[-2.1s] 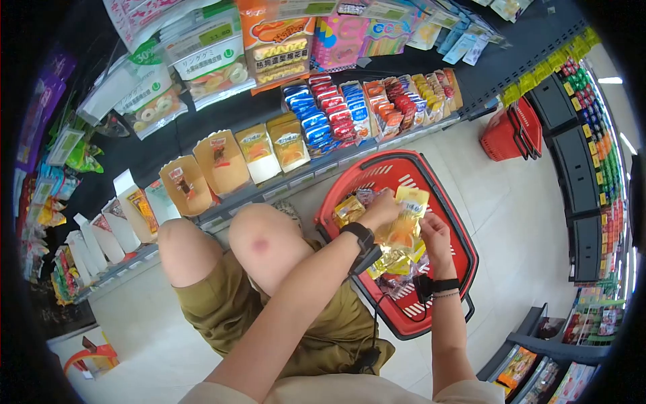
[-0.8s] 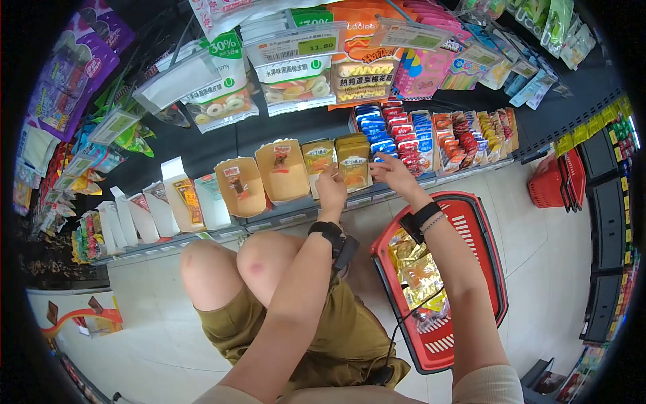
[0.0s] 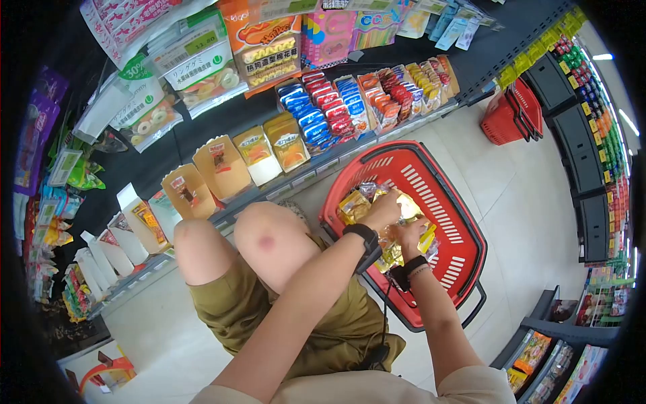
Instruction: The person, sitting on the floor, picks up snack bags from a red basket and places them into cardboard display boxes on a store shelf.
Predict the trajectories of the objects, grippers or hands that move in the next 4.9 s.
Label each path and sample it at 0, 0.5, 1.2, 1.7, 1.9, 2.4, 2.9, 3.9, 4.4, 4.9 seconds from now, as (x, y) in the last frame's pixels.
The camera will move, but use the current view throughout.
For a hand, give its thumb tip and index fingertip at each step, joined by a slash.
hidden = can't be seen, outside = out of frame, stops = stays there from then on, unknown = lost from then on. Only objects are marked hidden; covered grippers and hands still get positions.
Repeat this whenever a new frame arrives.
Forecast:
gold snack packet: (405, 213) (405, 210) (289, 142) (288, 148) (289, 147) (289, 147) (289, 147) hidden hidden hidden
gold snack packet: hidden hidden hidden hidden hidden (400, 218) (403, 209) (288, 148) stops
left hand: (401, 204)/(398, 195) (407, 195)/(405, 187) (275, 141)/(273, 137) (275, 152)/(270, 145) (278, 143)/(268, 135) (399, 201)/(399, 190) (394, 192)/(391, 184) (277, 147)/(274, 147) (285, 138)/(276, 133) (400, 209)/(398, 197)
right hand: (391, 222)/(420, 217) (425, 205)/(425, 205) (309, 134)/(308, 130) (302, 139)/(302, 132) (325, 133)/(323, 121) (398, 219)/(423, 216) (422, 203)/(419, 201) (305, 136)/(302, 132) (352, 132)/(352, 120) (389, 227)/(424, 213)

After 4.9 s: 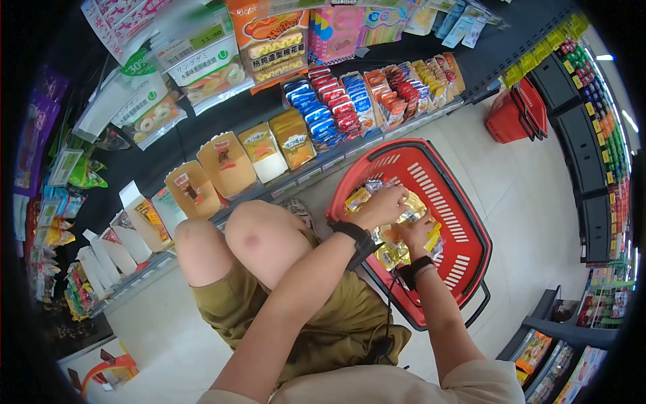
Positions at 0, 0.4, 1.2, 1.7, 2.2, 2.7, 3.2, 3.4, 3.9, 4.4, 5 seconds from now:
gold snack packet: (405, 215) (408, 209) (300, 145) (297, 148) (297, 148) (297, 148) (297, 148) hidden hidden hidden hidden
gold snack packet: hidden hidden hidden hidden (402, 217) (402, 209) (371, 155) (316, 137) (297, 150) stops
left hand: (407, 208)/(406, 196) (394, 193)/(391, 183) (287, 142)/(280, 141) (279, 150)/(266, 137) (403, 195)/(402, 185) (397, 188)/(393, 181) (357, 150)/(358, 148) (304, 133)/(302, 128) (286, 152)/(284, 149) (286, 153)/(284, 155) (312, 138)/(308, 137)
right hand: (395, 225)/(430, 212) (423, 209)/(421, 202) (318, 134)/(317, 130) (326, 138)/(328, 123) (402, 218)/(427, 210) (420, 206)/(430, 188) (395, 150)/(393, 136) (341, 129)/(340, 125) (312, 139)/(311, 134) (310, 142)/(310, 138) (411, 164)/(411, 163)

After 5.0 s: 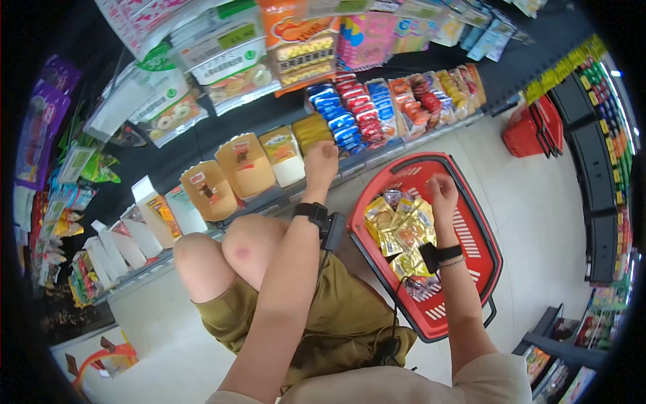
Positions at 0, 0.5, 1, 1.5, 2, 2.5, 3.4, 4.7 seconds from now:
gold snack packet: hidden (421, 224) (427, 206) (373, 177) (366, 149) (323, 156) (322, 159) hidden
left hand: (336, 146)/(332, 145) (427, 204)/(425, 196) (422, 189)/(418, 180) (382, 157)/(398, 167) (349, 136)/(350, 131) (312, 156)/(309, 155) (326, 188)/(320, 175) (350, 151)/(349, 142)
right hand: (432, 179)/(433, 177) (410, 231)/(443, 219) (440, 214)/(441, 205) (423, 202)/(405, 200) (379, 151)/(385, 132) (335, 150)/(334, 143) (330, 168)/(316, 160) (413, 229)/(431, 214)

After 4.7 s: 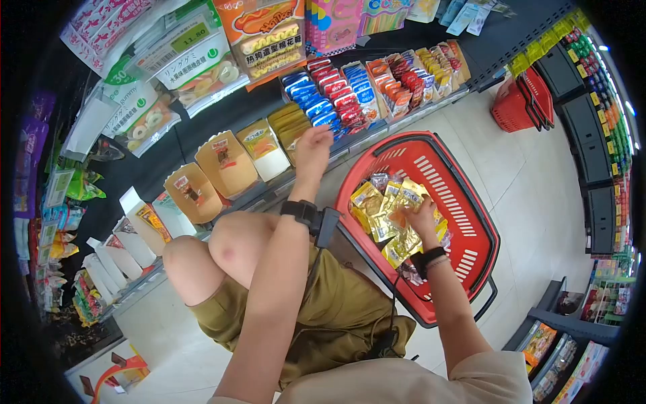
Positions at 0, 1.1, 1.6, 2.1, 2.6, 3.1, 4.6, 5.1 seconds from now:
gold snack packet: (407, 200) (348, 137) (301, 149) stops
yellow snack packet with orange picture: hidden hidden hidden hidden (393, 201) (410, 192) hidden (378, 172)
left hand: (328, 137)/(327, 129) (333, 142)/(329, 136) (289, 153)/(283, 147) (371, 153)/(367, 144) (391, 172)/(387, 165) (399, 193)/(400, 190) unknown
right hand: (404, 212)/(421, 195) (367, 133)/(366, 124) (321, 139)/(318, 128) (407, 187)/(408, 177) (411, 213)/(412, 210) (423, 215)/(423, 213) (419, 207)/(412, 194) (425, 210)/(417, 201)

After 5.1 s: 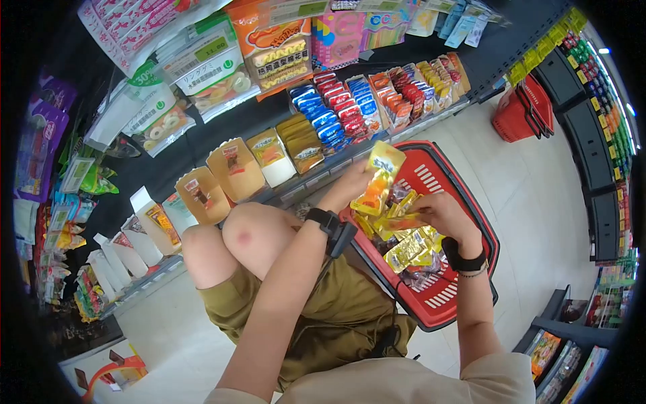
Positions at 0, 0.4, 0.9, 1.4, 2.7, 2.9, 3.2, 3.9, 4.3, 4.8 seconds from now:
yellow snack packet with orange picture: (378, 179) (385, 167) (368, 149) (263, 161) (261, 154) (259, 151) (258, 150) hidden hidden hidden
yellow snack packet with orange picture: (405, 221) (402, 167) (393, 155) (272, 161) (270, 157) stops
left hand: (374, 174)/(382, 166) (394, 179)/(400, 164) (378, 167)/(378, 144) (258, 165)/(252, 159) (254, 165)/(248, 161) (253, 162)/(248, 156) (252, 167)/(243, 152) (391, 174)/(386, 156) (417, 208)/(418, 193) (424, 195)/(423, 175)
right hand: (423, 213)/(415, 205) (418, 164)/(442, 143) (395, 160)/(396, 151) (274, 152)/(275, 145) (280, 151)/(278, 140) (279, 150)/(275, 137) (281, 148)/(275, 131) (437, 234)/(443, 225) (439, 223)/(439, 213) (438, 214)/(433, 206)

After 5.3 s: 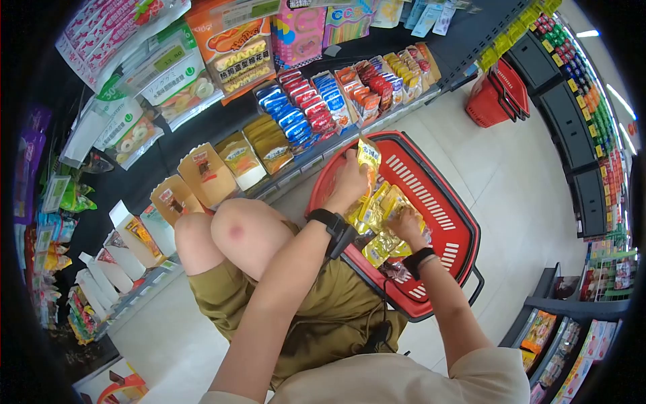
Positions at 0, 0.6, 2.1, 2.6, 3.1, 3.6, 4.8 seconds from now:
yellow snack packet with orange picture: (367, 166) (369, 169) (311, 151) (233, 162) (230, 162) (232, 163) hidden
yellow snack packet with orange picture: (398, 207) (414, 177) (328, 147) (242, 164) (238, 165) (244, 173) (236, 160)
left hand: (365, 165)/(357, 155) (363, 178)/(372, 172) (312, 162)/(304, 140) (229, 172)/(223, 170) (222, 171)/(219, 169) (221, 170)/(218, 168) (241, 171)/(242, 158)
right hand: (389, 220)/(401, 212) (434, 187)/(429, 179) (328, 155)/(329, 140) (247, 162)/(251, 157) (241, 155)/(243, 148) (243, 156)/(245, 150) (287, 135)/(288, 120)

